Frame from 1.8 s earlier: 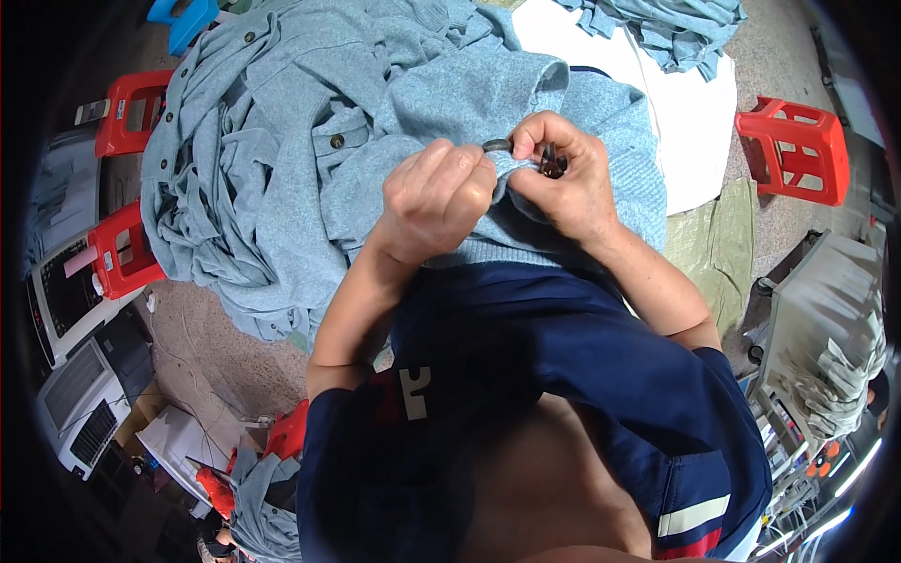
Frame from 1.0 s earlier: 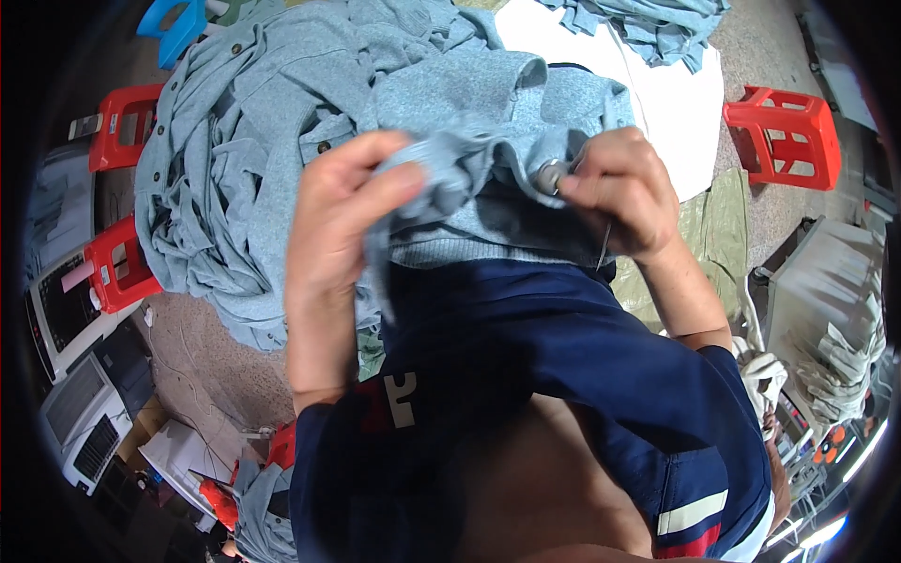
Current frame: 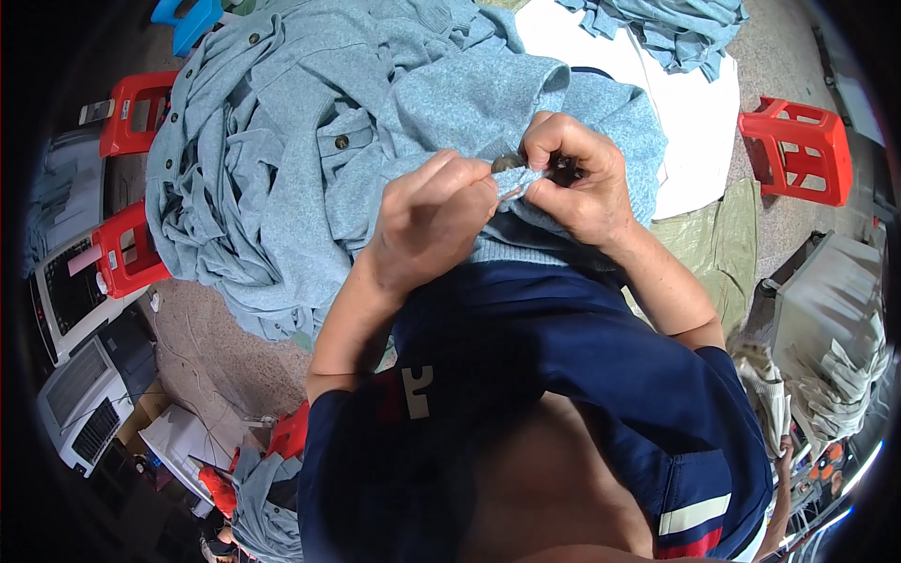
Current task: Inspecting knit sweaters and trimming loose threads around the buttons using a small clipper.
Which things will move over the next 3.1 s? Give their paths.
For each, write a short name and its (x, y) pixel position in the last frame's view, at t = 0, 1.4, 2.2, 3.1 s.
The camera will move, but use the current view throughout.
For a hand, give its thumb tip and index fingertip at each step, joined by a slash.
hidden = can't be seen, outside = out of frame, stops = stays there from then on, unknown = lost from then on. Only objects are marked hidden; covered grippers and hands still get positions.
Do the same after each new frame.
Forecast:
small black thread clipper: (562, 169) (559, 246) (554, 194) (527, 216)
light blue buttoned knit sweater: (518, 134) (524, 138) (513, 136) (537, 145)
left hand: (492, 193)/(486, 189) (517, 198)/(512, 166) (506, 197)/(507, 169) (497, 218)/(492, 199)
right hand: (523, 180)/(536, 169) (533, 199)/(544, 194) (520, 199)/(522, 179) (500, 211)/(505, 179)

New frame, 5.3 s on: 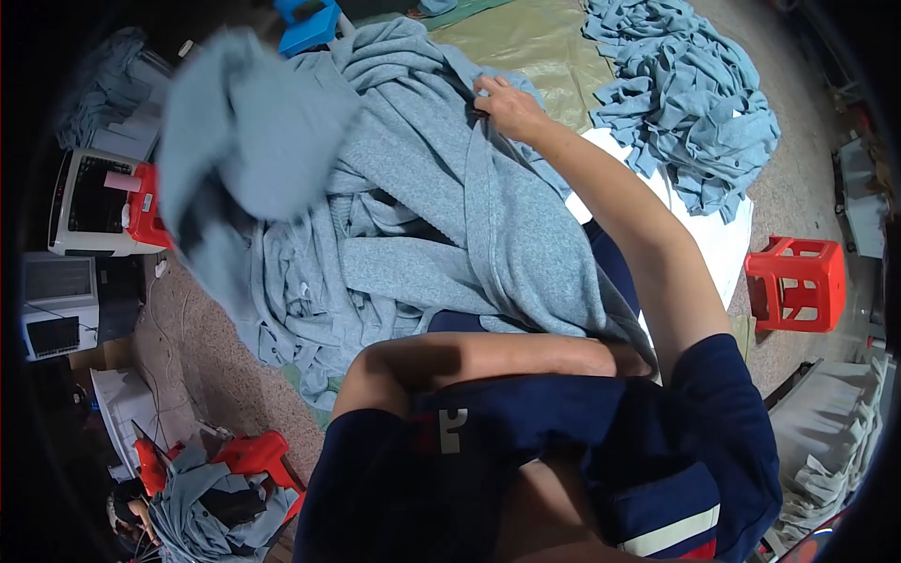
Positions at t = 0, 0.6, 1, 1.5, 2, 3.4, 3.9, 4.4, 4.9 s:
small black thread clipper: (479, 93) (870, 256) (848, 225) hidden hidden (700, 266) (530, 309) (560, 268) (530, 312)
light blue buttoned knit sweater: (507, 232) (591, 234) (646, 301) (531, 316) (497, 184) (515, 204) (530, 203) (521, 197) (520, 203)
left hand: (638, 386)/(618, 369) (302, 363)/(330, 331) (517, 397)/(549, 368) (160, 187)/(143, 154) (178, 97)/(192, 89) (444, 223)/(455, 219) (549, 226)/(557, 214) (569, 236)/(547, 225) (546, 239)/(545, 236)
right hand: (496, 109)/(477, 103) (860, 231)/(859, 210) (843, 220)/(835, 208) unknown

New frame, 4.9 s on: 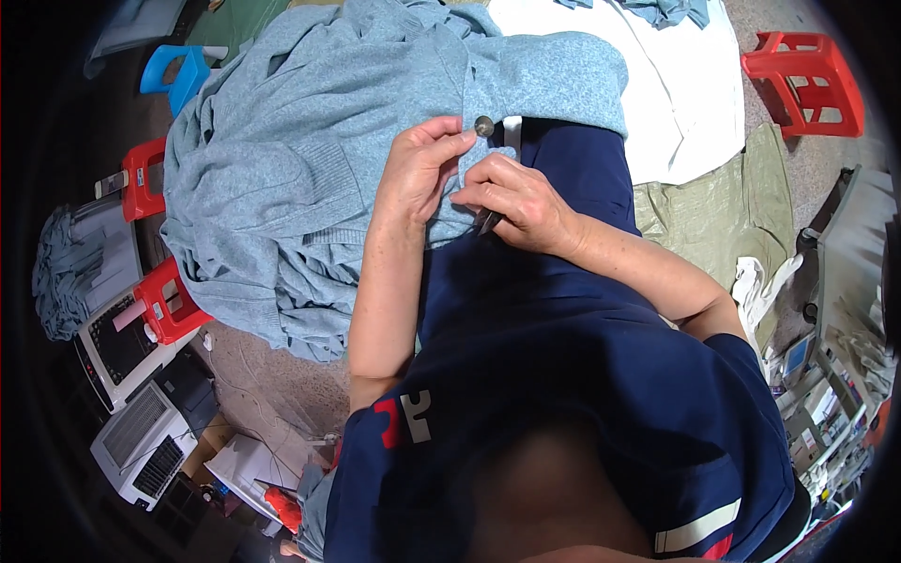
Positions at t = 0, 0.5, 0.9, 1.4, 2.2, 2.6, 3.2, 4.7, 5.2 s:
small black thread clipper: (489, 221) (510, 137) (487, 162) (495, 165) (513, 177) (460, 141) (617, 184) (571, 118) (715, 127)
light blue buttoned knit sweater: (415, 113) (410, 123) (398, 122) (398, 127) (393, 126) (389, 136) (429, 149) (480, 155) (476, 142)
left hand: (468, 132)/(469, 128) (415, 133)/(430, 116) (328, 125)/(334, 116) (460, 176)/(450, 196) (464, 186)/(475, 184) (499, 195)/(515, 193) (400, 110)/(393, 77) (516, 116)/(521, 104) (483, 63)/(490, 50)
right hand: (483, 198)/(462, 193) (491, 148)/(491, 129) (462, 181)/(461, 163) (472, 181)/(463, 165) (493, 193)/(494, 169) (455, 179)/(454, 128) (613, 195)/(597, 166) (568, 130)/(573, 108) (704, 134)/(707, 111)

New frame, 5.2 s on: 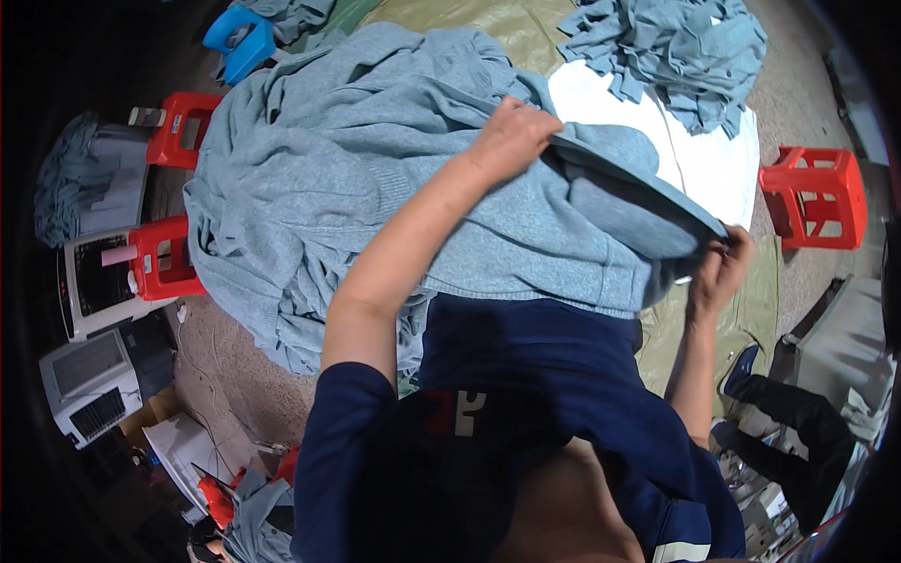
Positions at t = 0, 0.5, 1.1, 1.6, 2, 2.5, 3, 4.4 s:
small black thread clipper: (726, 242) (784, 270) (589, 202) (607, 174) (544, 300) (552, 267) (552, 229) (533, 344)
light blue buttoned knit sweater: (521, 211) (502, 206) (490, 228) (469, 237) (499, 225) (508, 211) (510, 211) (497, 231)
left hand: (546, 140)/(556, 131) (349, 117)/(350, 105) (453, 237)/(444, 234) (377, 212)/(379, 203) (470, 206)/(467, 197) (517, 261)/(508, 233) (507, 247)/(495, 225) (475, 248)/(478, 243)
right hand: (716, 246)/(724, 228) (767, 256)/(771, 249) (559, 223)/(555, 211) (578, 180)/(575, 164) (535, 273)/(519, 264) (524, 251)/(523, 227) (522, 234)/(532, 224) (509, 289)/(511, 284)

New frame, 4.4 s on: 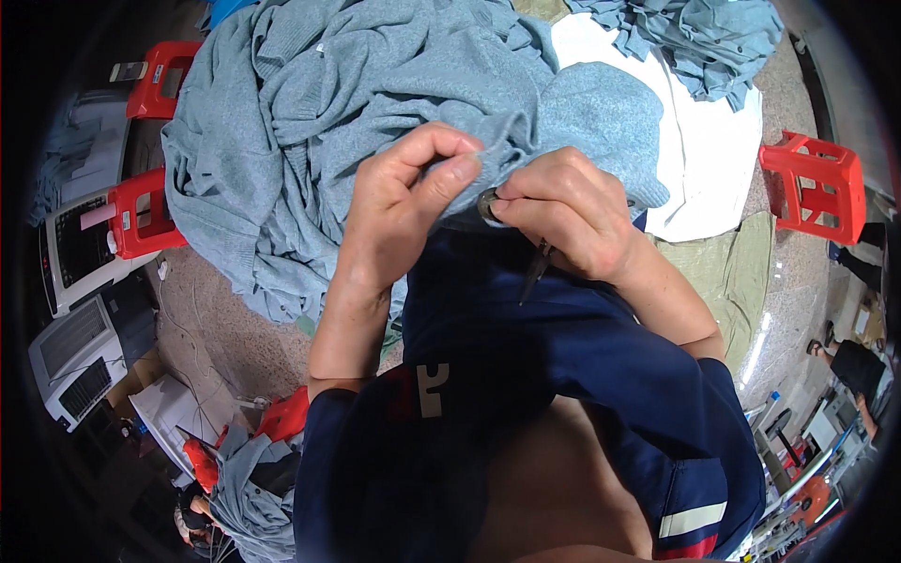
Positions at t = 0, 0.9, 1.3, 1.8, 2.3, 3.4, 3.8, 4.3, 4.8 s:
small black thread clipper: (536, 269) (557, 170) (560, 171) (590, 196) (593, 220) (529, 200) (536, 175) (548, 169) (639, 165)
light blue buttoned knit sweater: (500, 141) (496, 133) (502, 125) (493, 158) (501, 163) (491, 144) (490, 138) (493, 140) (500, 162)
left hand: (474, 159)/(477, 156) (512, 189)/(490, 163) (514, 171)/(493, 170) (406, 222)/(393, 214) (412, 208)/(413, 203) (496, 203)/(487, 159) (492, 186)/(479, 152) (487, 172)/(472, 160) (383, 234)/(369, 222)
right hand: (511, 206)/(515, 197) (522, 177)/(536, 164) (535, 173)/(542, 158) (584, 207)/(576, 184) (589, 219)/(572, 191) (507, 177)/(514, 159) (509, 172)/(516, 153) (524, 172)/(524, 155) (612, 164)/(610, 136)

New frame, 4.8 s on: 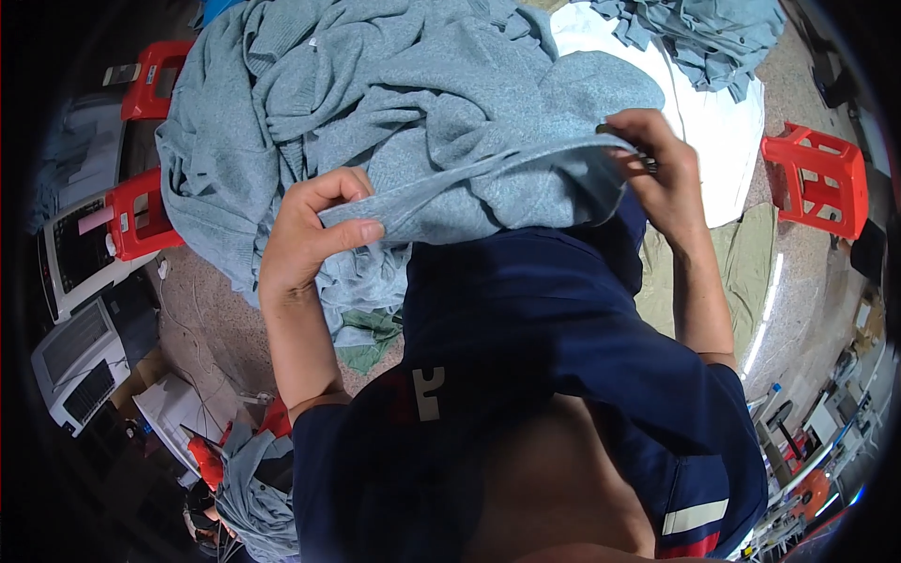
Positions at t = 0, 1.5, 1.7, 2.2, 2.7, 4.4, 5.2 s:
small black thread clipper: (643, 159) (561, 160) (550, 84) (676, 29) (739, 14) (407, 173) (808, 135)
light blue buttoned knit sweater: (500, 155) (473, 132) (519, 135) hidden outside hidden hidden
light blue buttoned knit sweater: hidden hidden hidden hidden (223, 123) (277, 85) (382, 21)
left hand: (380, 232)/(366, 219) (507, 180)/(515, 165) (424, 139)/(422, 121) (286, 125)/(282, 120) (261, 108)/(229, 119) unknown
right hand: (615, 157)/(613, 129) (531, 165)/(536, 145) (536, 113)/(521, 102) unknown

